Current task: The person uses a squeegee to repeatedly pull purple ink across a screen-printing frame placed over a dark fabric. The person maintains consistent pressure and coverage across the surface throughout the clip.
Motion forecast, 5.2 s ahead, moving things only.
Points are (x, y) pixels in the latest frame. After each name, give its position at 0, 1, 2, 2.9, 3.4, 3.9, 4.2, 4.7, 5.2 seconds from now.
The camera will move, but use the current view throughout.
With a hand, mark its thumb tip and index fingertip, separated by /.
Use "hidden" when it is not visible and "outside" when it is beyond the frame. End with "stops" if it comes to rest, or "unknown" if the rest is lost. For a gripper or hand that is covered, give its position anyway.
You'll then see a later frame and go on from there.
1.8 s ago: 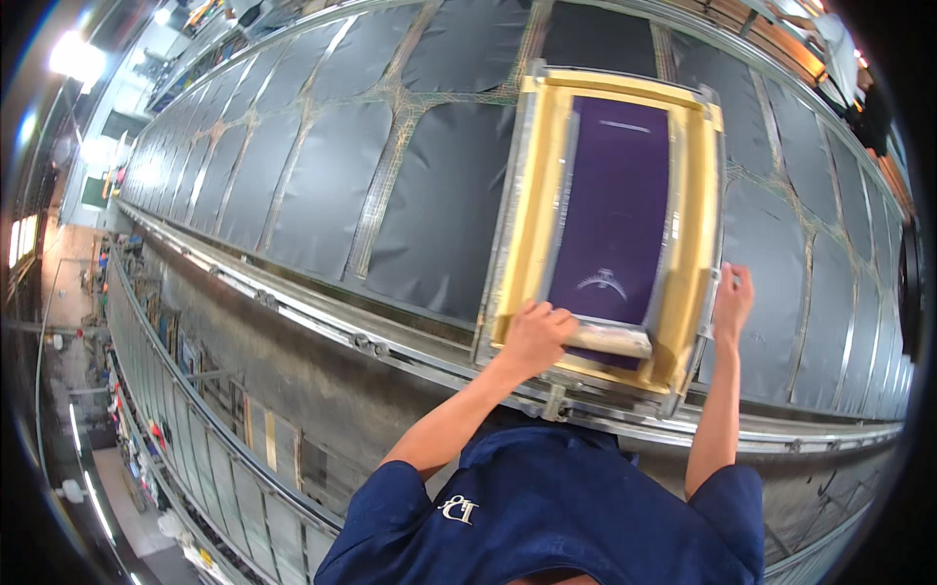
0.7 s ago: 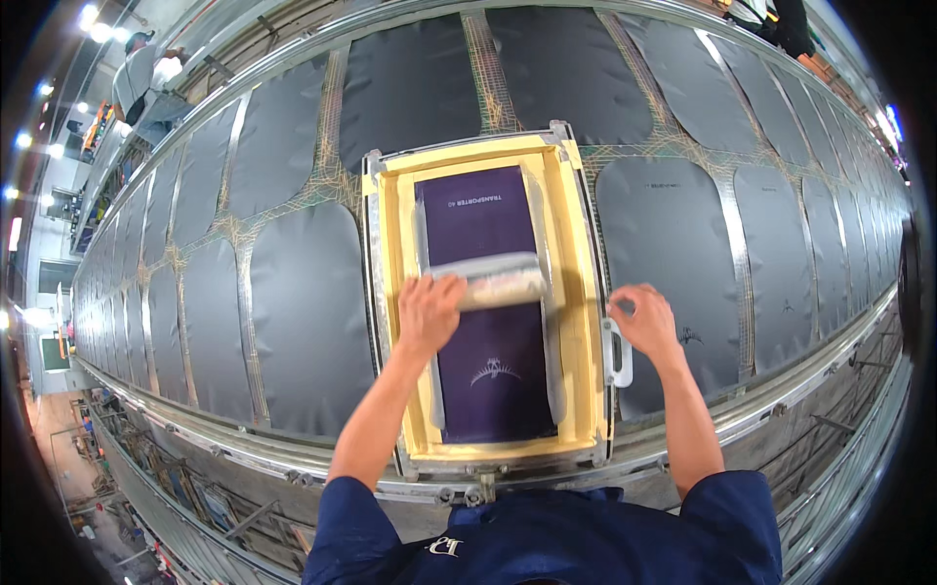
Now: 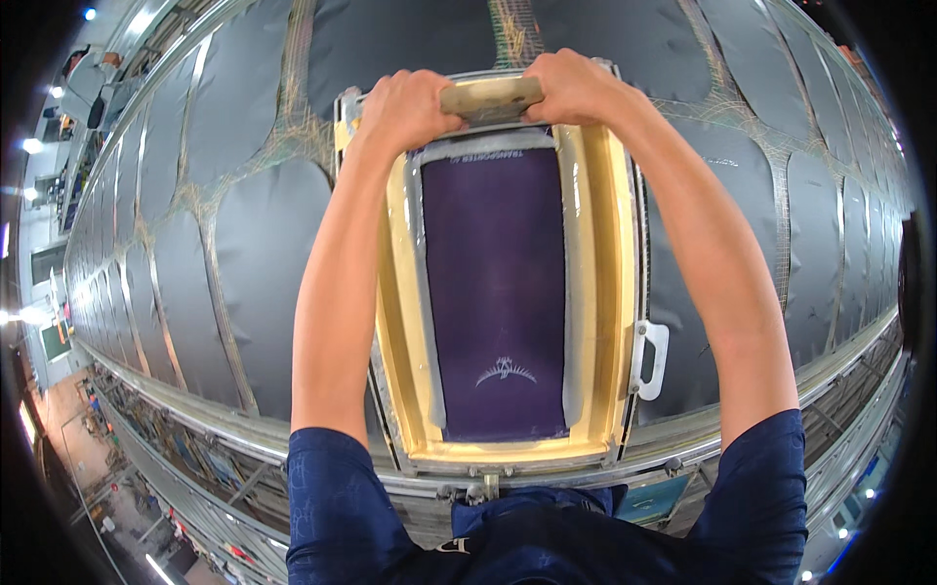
yellow screen-printing frame with purple mesh: (496, 278) (496, 278) (496, 278) (509, 279) (304, 293) (306, 301) (317, 300) (305, 314) (305, 314)
wooden-handled squeegee: (490, 98) (509, 264) (520, 296) (516, 439) (326, 405) (315, 400) (329, 421) (294, 302) (271, 198)
left hand: (460, 127)/(447, 108) (470, 277)/(468, 264) (483, 312)/(476, 305) (471, 443)/(478, 433) (303, 415)/(306, 403) (290, 409)/(287, 402) (308, 429)/(310, 421) (270, 312)/(277, 301) (266, 221)/(256, 207)
right hand: (531, 118)/(537, 101) (554, 276)/(556, 257) (561, 308)/(561, 291) (676, 293)/(678, 293) (411, 311)/(419, 314) (392, 318)/(400, 317) (412, 318)/(420, 311) (490, 441)/(496, 431) (491, 453)/(497, 448)

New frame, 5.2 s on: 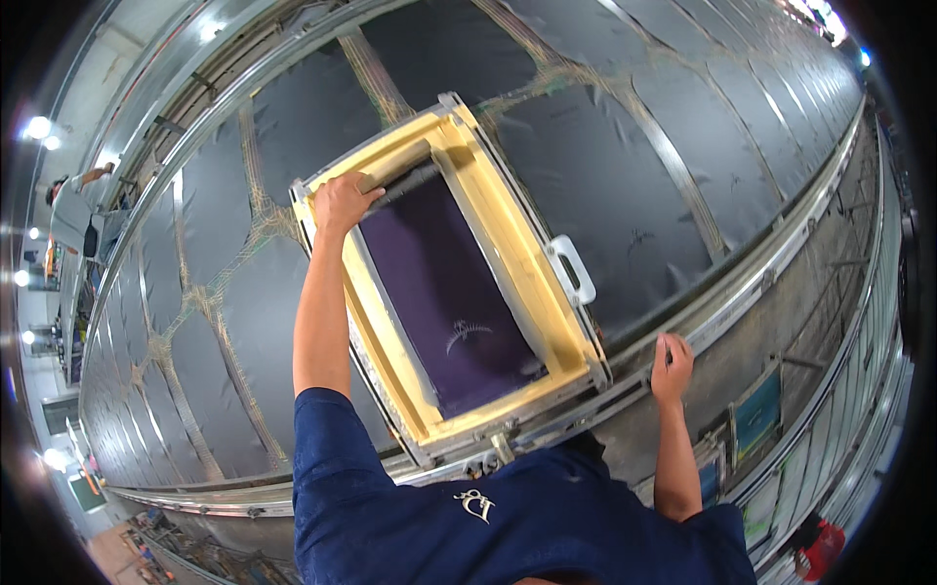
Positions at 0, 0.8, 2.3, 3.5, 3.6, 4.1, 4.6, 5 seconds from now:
wooden-handled squeegee: (384, 173) (511, 340) (428, 305) (367, 213) (388, 205) (416, 201) (448, 197) (395, 166)
left hand: (381, 195)/(364, 188) (483, 329)/(508, 324) (439, 338)/(424, 339) (372, 235)/(360, 235) (379, 234)/(371, 228) (378, 195)/(397, 184) (420, 188)/(441, 180) (376, 186)/(370, 178)
right hand: (661, 340)/(661, 336) (653, 334)/(654, 328) (662, 334)/(659, 330) (663, 319)/(663, 315) (652, 285)/(651, 280) (474, 131)/(470, 123) (494, 136)/(491, 130) (418, 168)/(409, 143)

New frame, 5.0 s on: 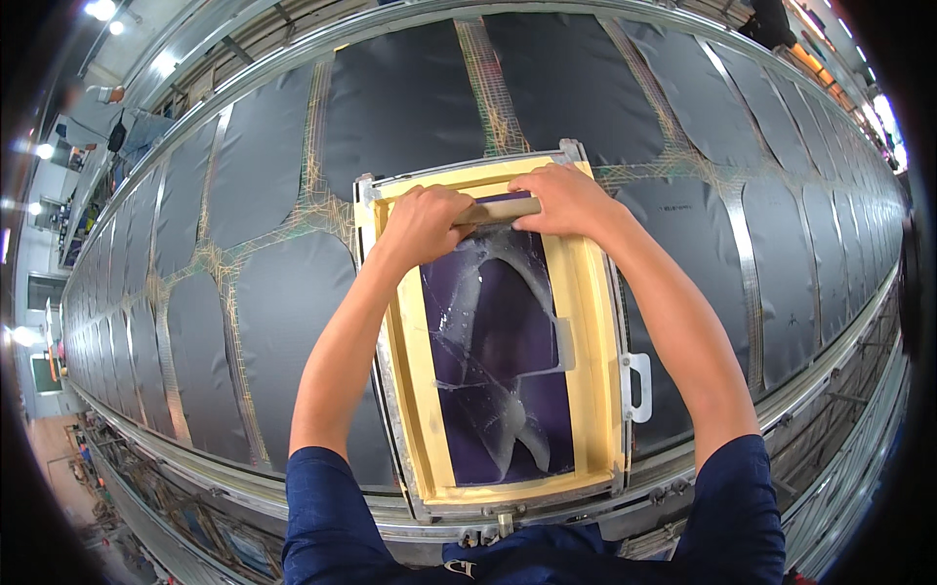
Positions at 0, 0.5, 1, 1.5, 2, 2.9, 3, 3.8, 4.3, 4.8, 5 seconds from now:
yellow screen-printing frame with purple mesh: (495, 333) (495, 333) (495, 333) (495, 333) (495, 333) (495, 333) (492, 335) (374, 325) (335, 344) (328, 357) (328, 357)
wooden-handled squeegee: (495, 212) (481, 185) (515, 379) (518, 402) (482, 179) (523, 453) (526, 452) (374, 456) (343, 494) (300, 319) (299, 272)
left hand: (465, 226)/(461, 214) (450, 210)/(437, 198) (474, 394)/(470, 390) (472, 413)/(473, 408) (450, 201)/(438, 192) (482, 463)/(488, 458) (486, 462)/(489, 453) (348, 463)/(347, 453) (321, 495)/(320, 491) (276, 328)/(277, 322) (273, 284)/(269, 275)
right hand: (520, 225)/(517, 190) (518, 201)/(522, 182) (558, 381)/(551, 367) (557, 401)/(553, 382) (516, 197)/(518, 177) (565, 446)/(564, 413) (599, 379)/(610, 350) (487, 345)/(498, 346) (426, 360)/(438, 364) (399, 359)/(409, 345) (310, 296)/(311, 259)

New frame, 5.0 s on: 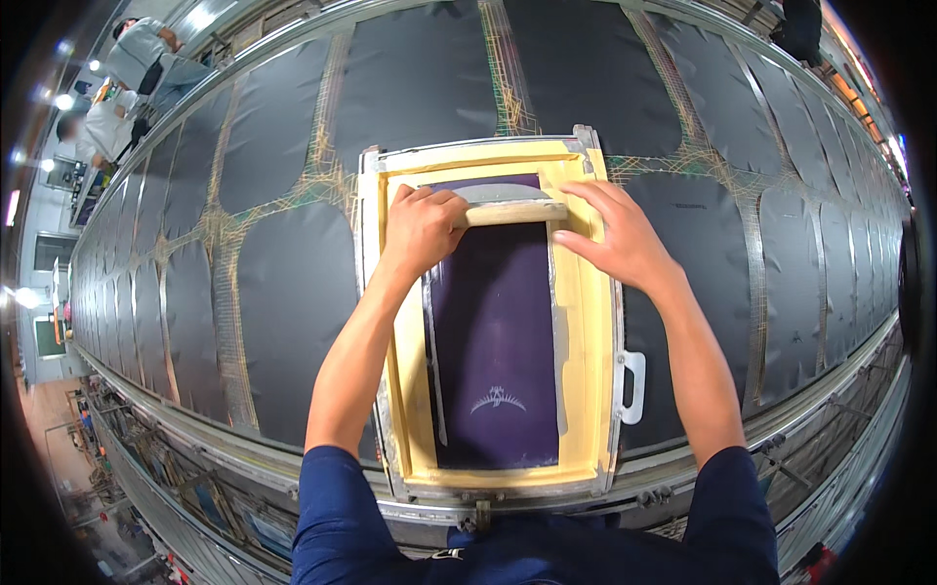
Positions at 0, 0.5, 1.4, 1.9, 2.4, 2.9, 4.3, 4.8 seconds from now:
yellow screen-printing frame with purple mesh: (492, 319) (492, 319) (492, 319) (492, 319) (492, 319) (492, 319) (332, 316) (327, 326)
wooden-handled squeegee: (502, 212) (489, 157) (509, 383) (480, 147) (498, 260) (507, 441) (324, 453) (297, 234)
left hand: (454, 224)/(457, 211) (464, 182)/(453, 164) (471, 391)/(466, 386) (454, 171)/(442, 157) (467, 279)/(456, 267) (470, 444)/(471, 439) (300, 452)/(302, 445) (275, 248)/(271, 238)
right hand: (565, 238)/(569, 195) (520, 180)/(528, 163) (545, 385)/(543, 369) (510, 168)/(515, 150) (530, 277)/(532, 261) (573, 394)/(586, 360) (417, 341)/(430, 344) (324, 272)/(328, 232)

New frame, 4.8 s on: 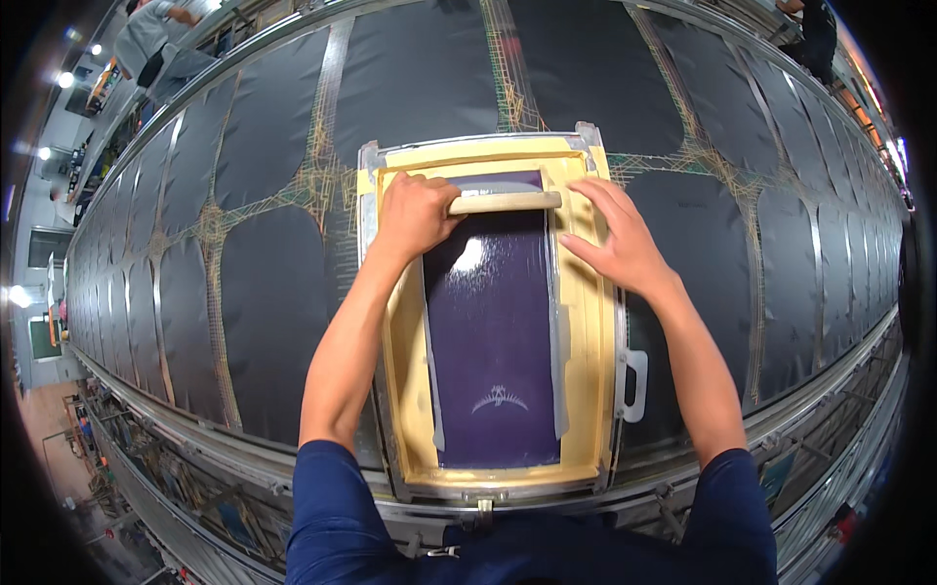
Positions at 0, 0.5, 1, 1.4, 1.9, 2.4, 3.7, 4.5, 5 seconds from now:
yellow screen-printing frame with purple mesh: (492, 314) (492, 314) (492, 314) (492, 314) (492, 314) (492, 314) (325, 308) (308, 324) (308, 324)
wooden-handled squeegee: (495, 202) (489, 152) (508, 414) (508, 346) (486, 147) (514, 339) (317, 420) (288, 366) (270, 209)
left hand: (453, 218)/(453, 203) (463, 180)/(452, 160) (471, 417)/(470, 414) (475, 360)/(466, 351) (464, 175)/(453, 156) (480, 352)/(475, 344) (299, 425)/(298, 416) (264, 369)/(266, 359) (257, 228)/(253, 215)
right hand: (573, 248)/(580, 203) (520, 174)/(524, 158) (552, 410)/(544, 396) (548, 352)/(549, 337) (519, 171)/(521, 152) (547, 349)/(548, 333) (425, 328)/(435, 322) (390, 354)/(402, 350) (284, 227)/(290, 201)

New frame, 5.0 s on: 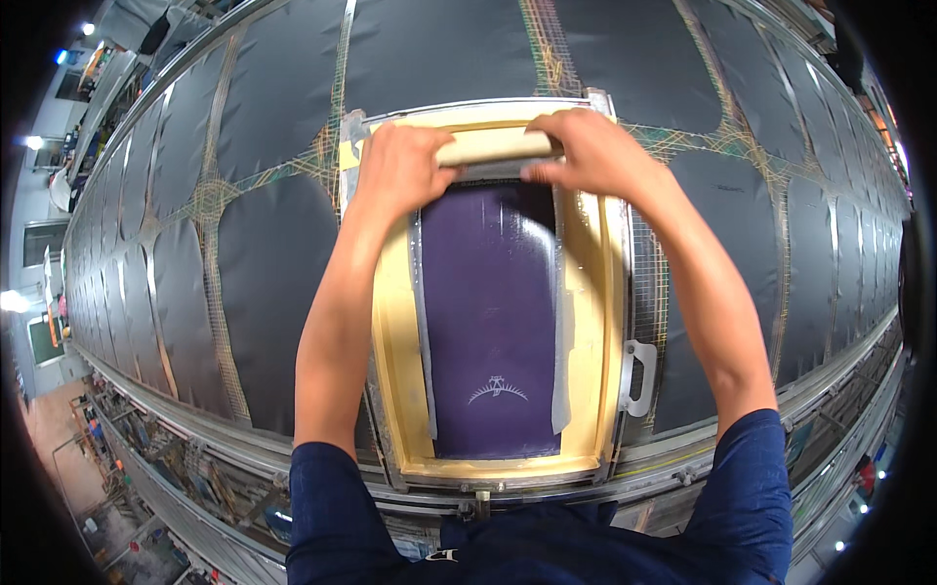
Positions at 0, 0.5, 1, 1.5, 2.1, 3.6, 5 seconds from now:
yellow screen-printing frame with purple mesh: (490, 300) (490, 300) (490, 300) (490, 300) (490, 300) (316, 295) (294, 314)
wooden-handled squeegee: (495, 146) (493, 208) (514, 430) (484, 132) (501, 250) (317, 415) (282, 178)
left hand: (454, 172)/(447, 151) (462, 234)/(458, 211) (477, 433)/(478, 428) (454, 168)/(446, 136) (466, 271)/(460, 254) (290, 417)/(293, 409) (264, 206)/(260, 189)
right hand: (535, 174)/(538, 140) (532, 224)/(538, 205) (549, 428)/(553, 418) (527, 161)/(528, 139) (538, 266)/(540, 244) (427, 310)/(438, 314) (307, 193)/(320, 174)

